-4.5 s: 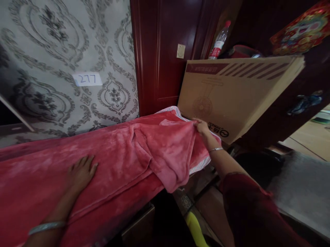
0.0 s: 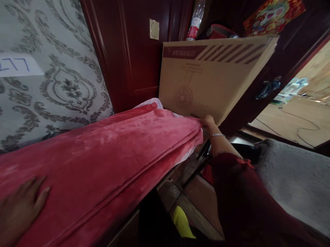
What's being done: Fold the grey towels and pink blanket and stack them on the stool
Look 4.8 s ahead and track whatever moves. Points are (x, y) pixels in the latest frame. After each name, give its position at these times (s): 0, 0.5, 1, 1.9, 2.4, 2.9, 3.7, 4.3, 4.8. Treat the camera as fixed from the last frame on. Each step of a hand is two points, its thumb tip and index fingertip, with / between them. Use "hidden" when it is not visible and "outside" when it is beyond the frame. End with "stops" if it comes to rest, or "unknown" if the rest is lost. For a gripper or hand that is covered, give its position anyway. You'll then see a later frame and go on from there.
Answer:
pink fleece blanket: hidden (89, 170) (84, 180) (100, 165) (107, 157) (112, 157) (114, 154) (109, 160) (107, 162)

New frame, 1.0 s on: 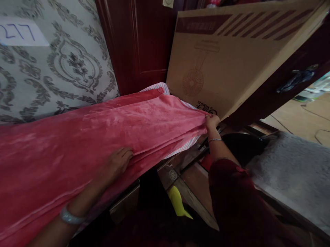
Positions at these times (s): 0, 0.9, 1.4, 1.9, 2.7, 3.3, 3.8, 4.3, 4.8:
pink fleece blanket: (90, 151) (105, 141) (111, 135) (116, 137) (118, 134) (114, 139) (112, 140) (113, 142) (113, 136)
left hand: (128, 157)/(134, 157) (130, 161)/(134, 157) (153, 130)/(156, 123) (162, 138)/(166, 128) (161, 138)/(166, 129) unknown
right hand: (206, 116)/(207, 117) (205, 122)/(208, 119) (193, 106)/(194, 102) (173, 96)/(174, 101) (164, 100)/(168, 102) (169, 95)/(169, 97) (170, 94)/(170, 94) (170, 96)/(171, 98) (172, 98)/(174, 97)

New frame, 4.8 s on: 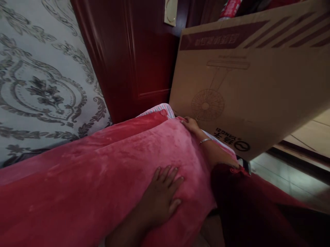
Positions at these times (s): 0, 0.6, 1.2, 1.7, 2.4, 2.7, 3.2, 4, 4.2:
pink fleece blanket: (101, 185) (107, 179) (112, 178) (116, 181) (113, 184) (113, 183) (114, 183) (114, 177) (114, 177)
left hand: (179, 200)/(185, 179) (179, 200)/(187, 181) (181, 198)/(188, 182) (187, 214)/(194, 208) (194, 227)/(199, 219) (196, 224)/(202, 217) (193, 217)/(199, 212) (192, 205)/(197, 199) (185, 202)/(190, 187)
right hand: (181, 122)/(183, 120) (201, 136)/(201, 136) (216, 146)/(219, 146) (225, 152)/(228, 156) (225, 149)/(227, 151) (231, 141)/(227, 142) (228, 151)/(229, 152) (231, 147)/(233, 149) (233, 152)/(233, 154)

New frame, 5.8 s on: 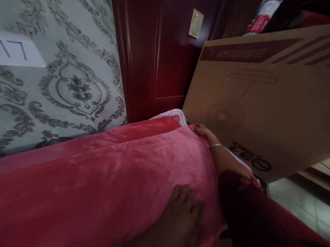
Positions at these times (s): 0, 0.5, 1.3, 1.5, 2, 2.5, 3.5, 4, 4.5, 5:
pink fleece blanket: (101, 192) (94, 214) (105, 209) (110, 203) (112, 192) outside stops
left hand: (202, 228)/(201, 202) (205, 228)/(202, 208) (113, 145)/(110, 151) (114, 145)/(110, 150) (120, 144)/(120, 137) (145, 167)/(147, 151) (148, 166)/(148, 152) outside/(166, 219) outside outside
right hand: (191, 127)/(192, 127) (191, 129)/(191, 128) (191, 127)/(189, 125) (191, 129)/(187, 128) (186, 126)/(186, 122) (174, 134)/(173, 129) (201, 153)/(200, 143) (212, 167)/(210, 157) (164, 225)/(161, 196) (169, 228)/(163, 202)

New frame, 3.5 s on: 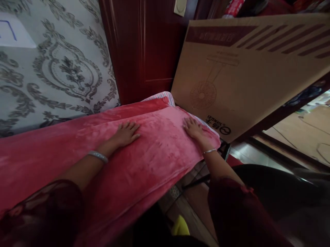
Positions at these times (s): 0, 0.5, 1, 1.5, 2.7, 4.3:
left hand: (141, 136)/(141, 127) (151, 184)/(155, 165) (142, 205)/(140, 180) (109, 231)/(109, 202) outside (5, 218)/(9, 196)
right hand: (183, 126)/(183, 119) (190, 135)/(190, 129) (154, 168)/(152, 154) (157, 171)/(153, 158) (108, 225)/(101, 206) (135, 157)/(134, 143)

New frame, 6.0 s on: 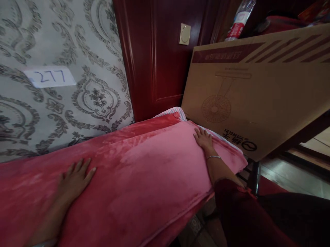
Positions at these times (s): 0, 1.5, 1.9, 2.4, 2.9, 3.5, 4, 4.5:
left hand: (92, 167)/(89, 159) (96, 171)/(92, 162) (65, 180)/(64, 170) (17, 209)/(12, 199) (18, 206)/(16, 196) (15, 205)/(12, 197) (12, 203)/(13, 195) (35, 208)/(49, 189)
right hand: (196, 134)/(196, 129) (165, 135)/(165, 129) (110, 175)/(109, 163) (34, 219)/(43, 196) (156, 152)/(156, 145) (65, 183)/(69, 171) (170, 138)/(172, 134) (130, 174)/(129, 162)

